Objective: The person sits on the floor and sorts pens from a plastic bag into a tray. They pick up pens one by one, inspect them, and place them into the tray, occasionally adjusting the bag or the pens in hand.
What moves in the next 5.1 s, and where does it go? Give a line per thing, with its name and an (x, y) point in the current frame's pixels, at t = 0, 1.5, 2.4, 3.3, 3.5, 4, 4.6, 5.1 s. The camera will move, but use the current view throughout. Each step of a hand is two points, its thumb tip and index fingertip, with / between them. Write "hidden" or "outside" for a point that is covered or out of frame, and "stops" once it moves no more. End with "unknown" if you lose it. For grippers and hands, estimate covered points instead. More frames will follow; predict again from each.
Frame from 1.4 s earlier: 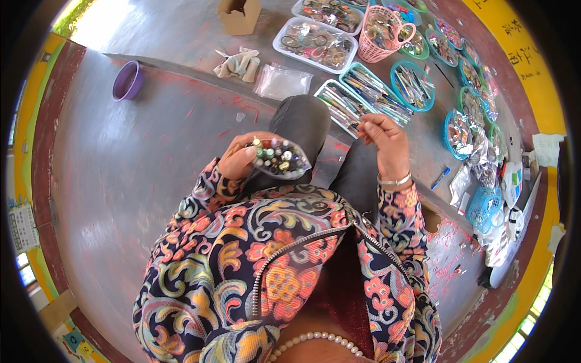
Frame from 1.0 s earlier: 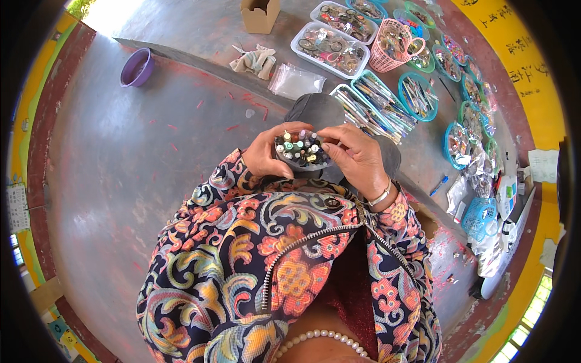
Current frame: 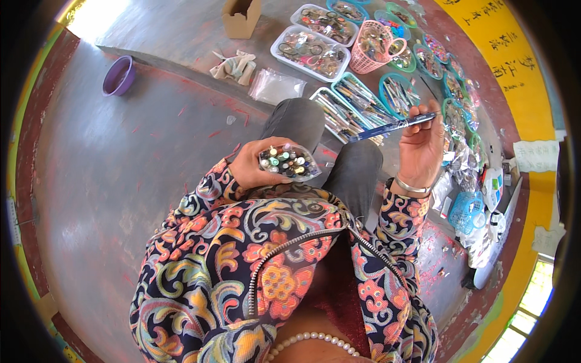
dark blue pen: (392, 127) (371, 122) hidden hidden hidden hidden hidden hidden
cream pen: hidden hidden hidden (365, 111) (386, 104) (381, 131) hidden hidden
right hand: (442, 120)/(433, 107) (388, 127)/(388, 128) (293, 166)/(282, 151) (406, 114)/(398, 110) (414, 120)/(410, 118) (399, 142)/(398, 142) (370, 124)/(366, 117) (310, 163)/(311, 151)

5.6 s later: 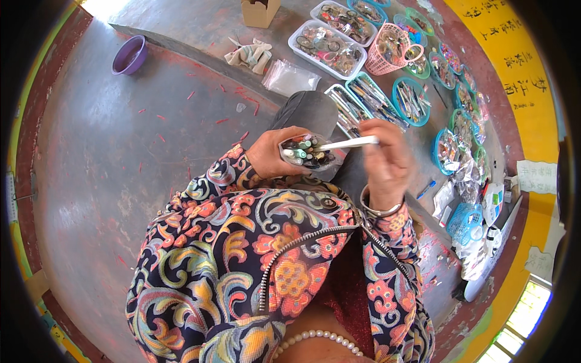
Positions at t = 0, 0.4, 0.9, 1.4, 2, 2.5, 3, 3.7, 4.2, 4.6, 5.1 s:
white pen: (349, 143) (398, 134) (411, 133) (388, 131) hidden hidden hidden hidden hidden hidden hidden
mint green patterned pen: hidden hidden hidden hidden hidden hidden (303, 149) (379, 119) (414, 125) (397, 131) hidden
right hand: (364, 145)/(369, 132) (439, 133)/(430, 123) (435, 145)/(434, 143) (404, 143)/(401, 142) (397, 128)/(394, 122) (326, 149)/(323, 132) (317, 153)/(314, 140) (430, 125)/(421, 118) (435, 140)/(430, 140) (414, 144)/(410, 144) (403, 131)/(404, 132)

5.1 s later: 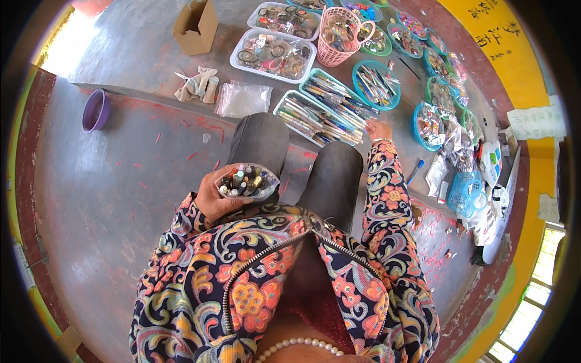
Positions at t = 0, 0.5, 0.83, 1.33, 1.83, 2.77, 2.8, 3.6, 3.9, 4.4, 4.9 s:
clear plastic bag of pens: (247, 182) (248, 178) (248, 181) (248, 182) (252, 176) (245, 179) (245, 180) (251, 181) (253, 185) (258, 193) (255, 189)
mint and pink pen: hidden hidden (249, 171) (240, 178) (330, 129) (353, 133) (353, 133) hidden hidden hidden hidden
black pen: hidden hidden hidden hidden hidden hidden hidden hidden hidden (253, 184) (337, 132)
left hand: (248, 201)/(250, 171) (246, 195)/(249, 165) (248, 197)/(252, 168) (253, 199)/(252, 163) (250, 194)/(251, 163) (247, 195)/(249, 168) (247, 195)/(249, 168) (249, 199)/(253, 169) (250, 201)/(255, 173) (253, 206)/(261, 180) (252, 205)/(260, 176)
right hand: (373, 119)/(375, 119) (310, 132)/(305, 124) (256, 182)/(248, 170) (250, 180)/(246, 171) (376, 112)/(367, 102) (373, 141)/(370, 141) (369, 139)/(367, 139) (334, 128)/(330, 123) (267, 179)/(259, 165) (266, 190)/(261, 180) (377, 119)/(364, 114)

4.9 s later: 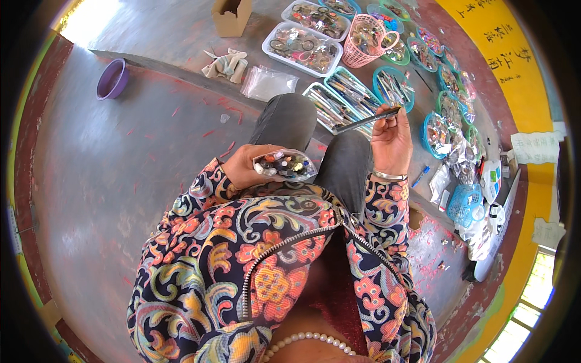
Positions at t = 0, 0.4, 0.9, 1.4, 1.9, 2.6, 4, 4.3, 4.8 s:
clear plastic bag of pens: (284, 165) (284, 162) (282, 163) (284, 162) (279, 155) (248, 138) (265, 132) stops
black pen: (368, 120) (405, 110) (381, 117) (375, 110) hidden hidden hidden hidden hidden
left hand: (280, 181)/(290, 153) (279, 177)/(288, 151) (280, 180)/(289, 155) (284, 178)/(292, 153) (275, 170)/(281, 150) (248, 148)/(249, 124) (277, 156)/(267, 107) (277, 158)/(264, 106) (274, 154)/(262, 110)
right hand: (406, 112)/(394, 106) (427, 122)/(423, 123) (397, 127)/(394, 128) (383, 124)/(382, 128) (387, 138)/(377, 134) (374, 289)/(346, 274) (296, 136)/(294, 128) (293, 138)/(291, 132) (289, 143)/(286, 135)

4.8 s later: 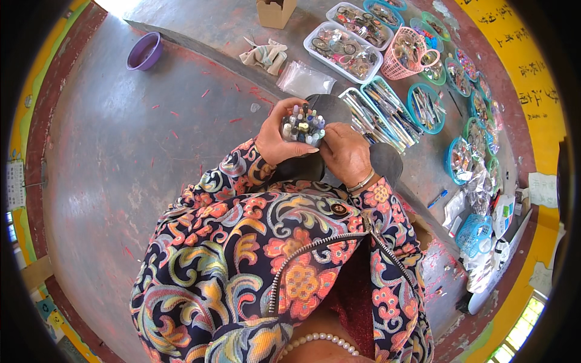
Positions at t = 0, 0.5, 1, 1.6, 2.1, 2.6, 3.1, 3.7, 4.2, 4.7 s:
clear plastic bag of pens: (303, 128) (303, 128) (305, 130) (301, 149) (307, 152) (313, 151) (306, 149) stops
white pen with blue tip: hidden hidden hidden (324, 149) (332, 151) (339, 159) (378, 148) (401, 149) (412, 142) (438, 177)
left hand: (312, 151)/(306, 106) (314, 152)/(306, 109) (312, 147)/(314, 120) (299, 163)/(308, 148) (301, 167)/(319, 155) (313, 171)/(324, 148) (302, 165)/(315, 148) (304, 162)/(320, 146) (303, 156)/(317, 150) (301, 158)/(319, 144)
right hand: (327, 143)/(326, 135) (324, 148)/(321, 138) (322, 153)/(323, 150) (326, 161)/(323, 169) (325, 158)/(323, 164) (330, 157)/(328, 168) (411, 140)/(400, 141) (430, 149)/(418, 145) (432, 161)/(418, 138) (460, 195)/(437, 164)

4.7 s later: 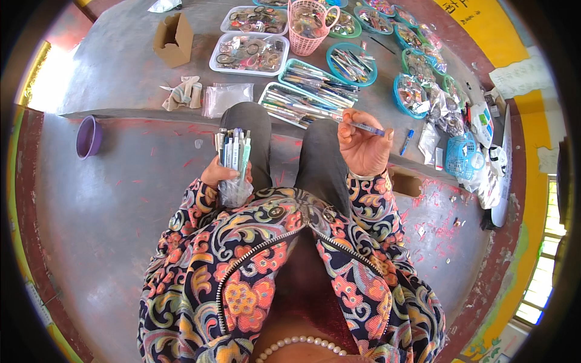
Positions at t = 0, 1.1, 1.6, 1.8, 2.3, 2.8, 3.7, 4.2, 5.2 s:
clear plastic bag of pens: (234, 165) (235, 163) (235, 162) (236, 161) (234, 162) (235, 161) (233, 160) (244, 150) (225, 153)
white pen with blue tip: (363, 126) (360, 112) (349, 117) (348, 123) (316, 134) (294, 142) (316, 133) (327, 124) (313, 138)
left hand: (234, 176)/(248, 153) (233, 175)/(248, 153) (234, 171)/(248, 152) (235, 171)/(249, 152) (231, 168)/(246, 148) (232, 166)/(246, 147) (230, 165)/(246, 146) (245, 147)/(256, 144) (215, 158)/(241, 127)
right hand: (398, 131)/(354, 115) (410, 116)/(389, 108) (384, 109)/(372, 103) (379, 109)/(367, 106) (349, 111)/(336, 114) (313, 127)/(297, 130) (332, 123)/(315, 128) (347, 120)/(330, 121) (331, 137)/(315, 131)

